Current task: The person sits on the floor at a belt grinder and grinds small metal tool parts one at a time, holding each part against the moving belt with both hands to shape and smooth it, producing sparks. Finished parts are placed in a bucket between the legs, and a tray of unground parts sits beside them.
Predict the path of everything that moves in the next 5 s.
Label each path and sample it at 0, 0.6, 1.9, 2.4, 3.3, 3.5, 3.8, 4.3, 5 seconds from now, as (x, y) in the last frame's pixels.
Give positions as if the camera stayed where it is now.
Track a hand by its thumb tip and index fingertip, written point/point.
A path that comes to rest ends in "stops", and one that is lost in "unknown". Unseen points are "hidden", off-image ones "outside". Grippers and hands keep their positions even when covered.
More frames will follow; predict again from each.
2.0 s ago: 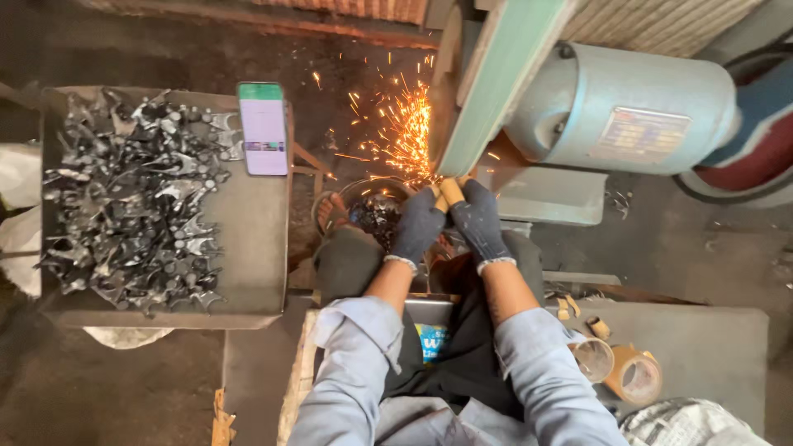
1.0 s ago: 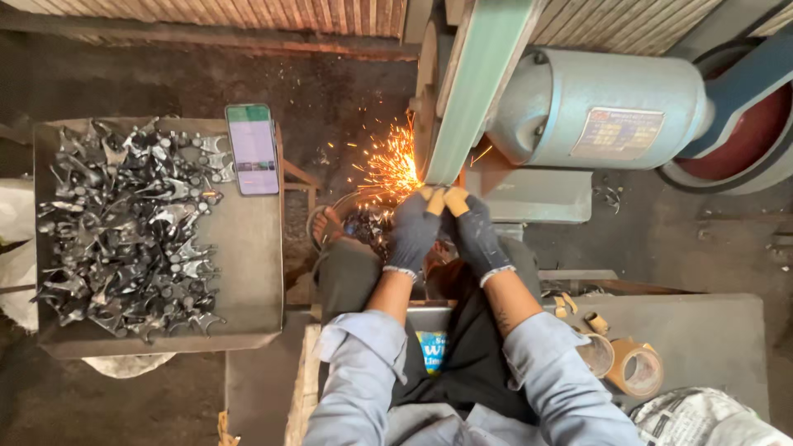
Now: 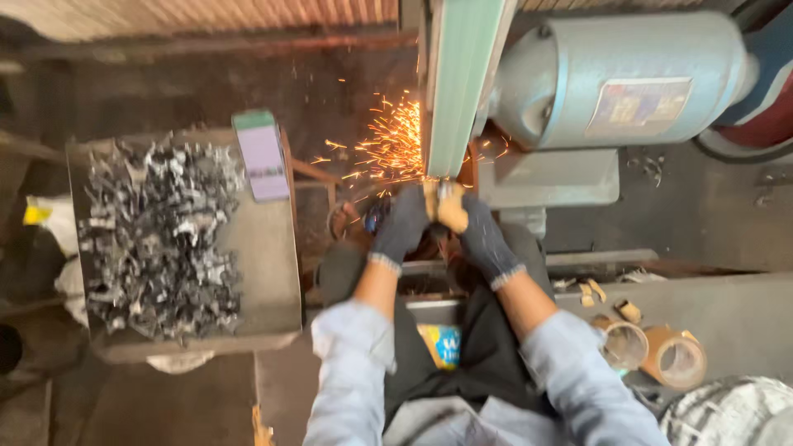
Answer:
small forked metal part: (444, 190) (458, 222) (445, 185) (479, 185) hidden hidden hidden hidden hidden
small forked metal part: hidden hidden hidden hidden (401, 231) (453, 241) (444, 205) (452, 170) (465, 204)
left hand: (449, 206)/(457, 192) (468, 249)/(469, 217) (455, 212)/(457, 216) (440, 183)/(429, 184) (386, 235)/(381, 209) (463, 266)/(440, 230) (435, 218)/(426, 220) (435, 182)/(440, 179) (460, 224)/(447, 227)
right hand: (436, 210)/(438, 191) (460, 243)/(454, 210) (456, 186)/(445, 190) (496, 179)/(496, 162) (416, 252)/(405, 235) (455, 223)/(440, 222) (444, 222)/(432, 223) (458, 184)/(456, 180) (457, 208)/(466, 181)

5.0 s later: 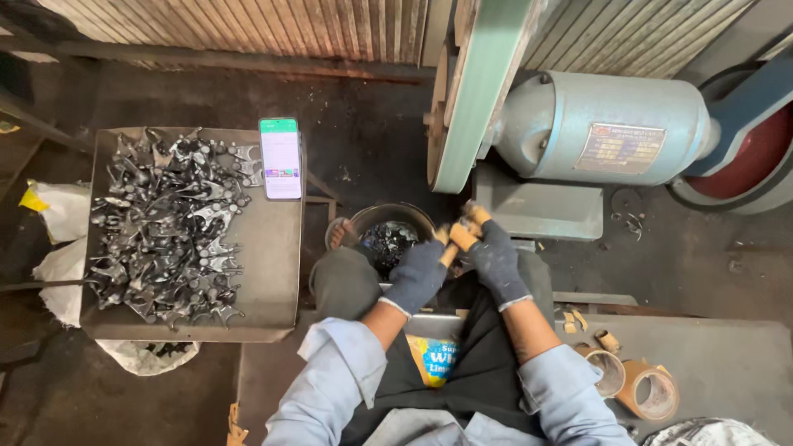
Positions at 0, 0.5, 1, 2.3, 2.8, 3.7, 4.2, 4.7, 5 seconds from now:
small forked metal part: (461, 228) (432, 196) (438, 204) (439, 256) (438, 262) hidden hidden (442, 264) (451, 213)
left hand: (455, 247)/(442, 249) (432, 211)/(428, 207) (435, 208)/(429, 202) (434, 289)/(436, 260) (432, 290)/(429, 275) (426, 302)/(429, 291) (430, 323)/(426, 314) (443, 290)/(445, 261) (454, 225)/(462, 219)
right hand: (454, 229)/(464, 206) (433, 199)/(428, 204) (456, 202)/(443, 197) (433, 275)/(437, 260) (428, 275)/(433, 287) (435, 291)/(444, 289) (439, 308)/(438, 299) (451, 270)/(444, 268) (445, 236)/(439, 209)

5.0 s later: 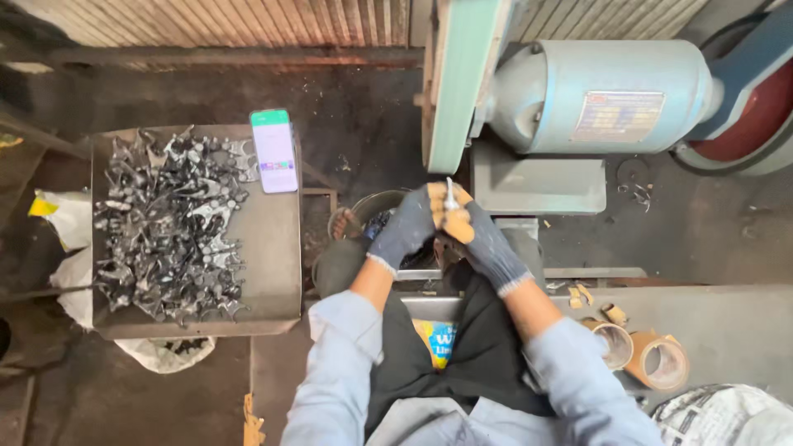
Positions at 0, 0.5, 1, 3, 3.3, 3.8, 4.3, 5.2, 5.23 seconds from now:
small forked metal part: (450, 196) (453, 221) (447, 217) (412, 235) hidden hidden hidden hidden hidden
small forked metal part: hidden hidden hidden hidden hidden (422, 230) (440, 212) (458, 178) (462, 178)
left hand: (453, 207)/(461, 200) (447, 238)/(450, 208) (454, 241)/(456, 216) (251, 228)/(253, 232) (241, 211)/(241, 213) (426, 246)/(418, 231) (437, 226)/(436, 229) (452, 185)/(455, 183) (456, 187)/(460, 185)
right hand: (445, 219)/(438, 192) (439, 239)/(448, 194) (456, 237)/(441, 214) (455, 238)/(453, 226) (427, 291)/(415, 267) (433, 232)/(422, 227) (438, 231)/(424, 225) (463, 184)/(457, 182) (467, 184)/(463, 178)

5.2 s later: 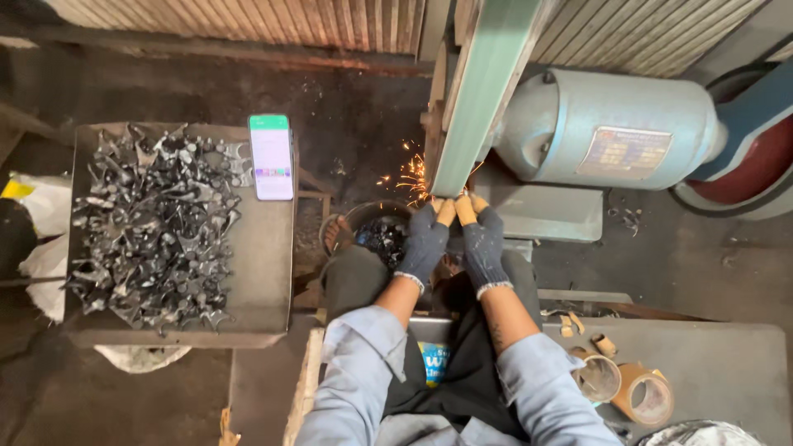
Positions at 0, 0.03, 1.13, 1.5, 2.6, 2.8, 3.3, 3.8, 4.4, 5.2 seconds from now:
small forked metal part: (456, 196) (460, 195) (442, 201) (444, 208) (444, 238) (449, 209) (446, 237) (446, 235) (445, 233) (462, 216)
left hand: (450, 203)/(452, 200) (454, 205)/(458, 202) (447, 219)/(444, 211) (448, 220)/(443, 210) (440, 257)/(445, 225) (455, 224)/(462, 220) (439, 259)/(441, 226) (451, 260)/(451, 229) (446, 257)/(453, 225) (459, 230)/(459, 239)
right hand: (462, 203)/(455, 199) (465, 203)/(461, 196) (449, 201)/(443, 203) (450, 213)/(437, 207) (445, 250)/(437, 250) (441, 234)/(440, 218) (436, 251)/(431, 221) (446, 257)/(442, 235) (440, 239)/(434, 217) (471, 215)/(459, 217)

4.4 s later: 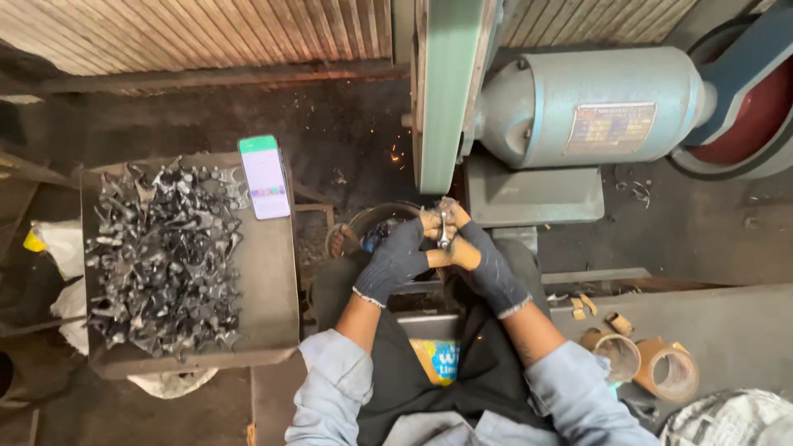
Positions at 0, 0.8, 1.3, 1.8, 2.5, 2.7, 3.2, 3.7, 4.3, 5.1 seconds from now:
small forked metal part: (444, 230) (460, 211) (460, 210) hidden hidden hidden hidden hidden hidden hidden
small forked metal part: hidden hidden hidden hidden (439, 239) (429, 199) (447, 195) (458, 196) (426, 196) (445, 200)
left hand: (449, 254)/(452, 221) (459, 225)/(461, 234) (397, 220)/(396, 209) (267, 231)/(273, 227) (429, 250)/(423, 249) (431, 206)/(421, 212) (447, 199)/(449, 197) (461, 204)/(467, 200) (429, 212)/(422, 206) (435, 213)/(441, 205)
right hand: (439, 236)/(431, 216) (469, 208)/(458, 213) (481, 205)/(481, 199) (413, 298)/(411, 275) (448, 241)/(435, 253) (438, 202)/(419, 207) (456, 202)/(446, 205) (474, 197)/(471, 181) (426, 197)/(424, 201) (448, 207)/(441, 203)

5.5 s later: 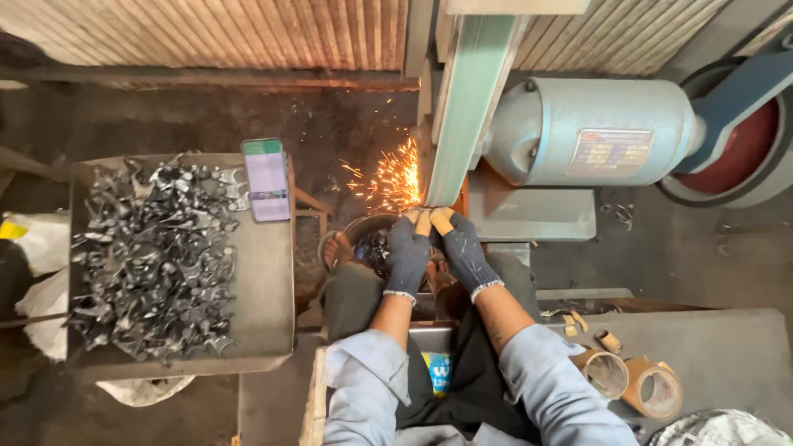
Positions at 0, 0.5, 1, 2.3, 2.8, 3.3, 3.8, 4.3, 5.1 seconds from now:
small forked metal part: (429, 208) (440, 244) (440, 219) (424, 216) (436, 226) (457, 216) (454, 225) hidden hidden
left hand: (426, 211)/(425, 207) (441, 266)/(436, 241) (442, 225)/(450, 216) (428, 224)/(439, 225) (435, 247)/(431, 225) (451, 240)/(454, 245) (411, 210)/(400, 191) (262, 240)/(263, 238) (439, 283)/(414, 244)
right hand: (436, 212)/(424, 212) (438, 260)/(444, 250) (434, 235)/(432, 215) (427, 231)/(428, 237) (434, 233)/(424, 230) (459, 217)/(445, 220) (473, 221)/(473, 215) (418, 317)/(419, 289) (440, 258)/(436, 244)

